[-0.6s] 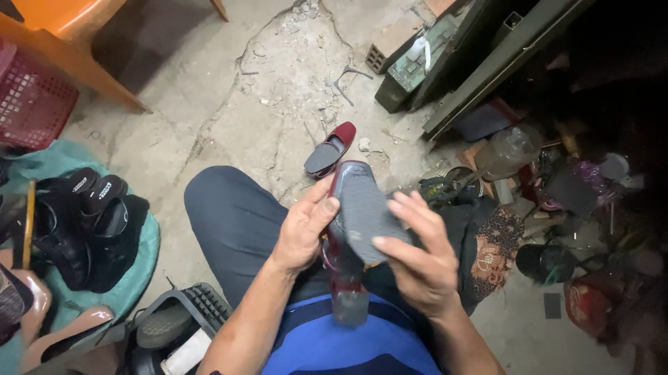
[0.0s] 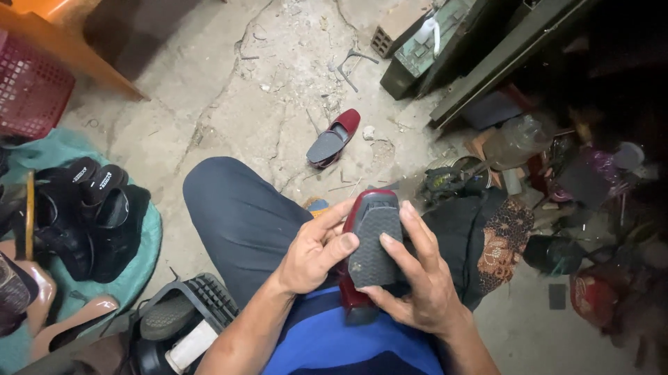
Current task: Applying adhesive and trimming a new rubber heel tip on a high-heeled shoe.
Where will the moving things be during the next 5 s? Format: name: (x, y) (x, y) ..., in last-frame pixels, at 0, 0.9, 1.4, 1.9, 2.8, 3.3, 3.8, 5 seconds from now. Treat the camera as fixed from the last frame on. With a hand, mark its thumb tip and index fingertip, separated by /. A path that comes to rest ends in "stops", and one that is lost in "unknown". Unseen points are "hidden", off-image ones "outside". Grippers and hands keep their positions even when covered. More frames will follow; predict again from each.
red high-heeled shoe: (361, 257) (370, 255) (368, 251) (362, 244) (363, 242) (365, 245) (359, 229) (361, 236)
grey rubber sole piece: (375, 246) (383, 244) (374, 253) (376, 214) (376, 233) (373, 241) (349, 193) (360, 201)
left hand: (353, 238)/(367, 199) (361, 237)/(378, 206) (349, 244)/(367, 213) (359, 195)/(375, 184) (360, 224)/(381, 196) (350, 235)/(375, 207) (349, 199)/(345, 173) (359, 208)/(357, 177)
right hand: (364, 288)/(384, 240) (371, 275)/(396, 240) (364, 276)/(382, 251) (364, 263)/(381, 199) (360, 269)/(383, 228) (357, 273)/(383, 241) (371, 260)/(395, 187) (374, 240)/(387, 199)

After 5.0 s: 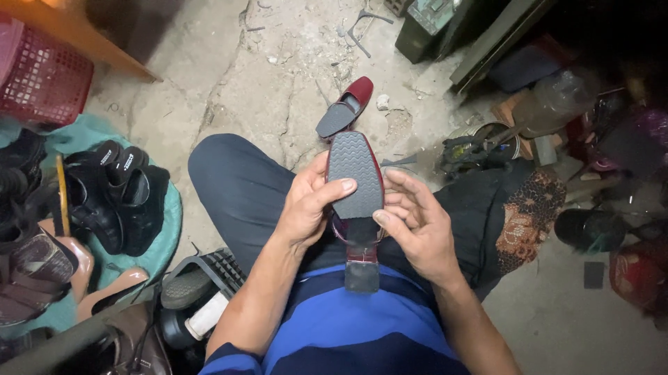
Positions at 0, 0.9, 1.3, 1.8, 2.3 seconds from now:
red high-heeled shoe: (357, 211) (363, 225) (364, 226) (369, 226) (409, 218)
grey rubber sole piece: (355, 175) (372, 198) (374, 196) (381, 196) (444, 206)
left hand: (353, 182)/(352, 148) (378, 206)/(383, 165) (381, 201)/(384, 166) (359, 204)/(377, 169) (429, 181)/(458, 169)
right hand: (372, 215)/(388, 172) (380, 228)/(377, 168) (379, 225)/(377, 166) (381, 223)/(386, 163) (430, 227)/(480, 182)

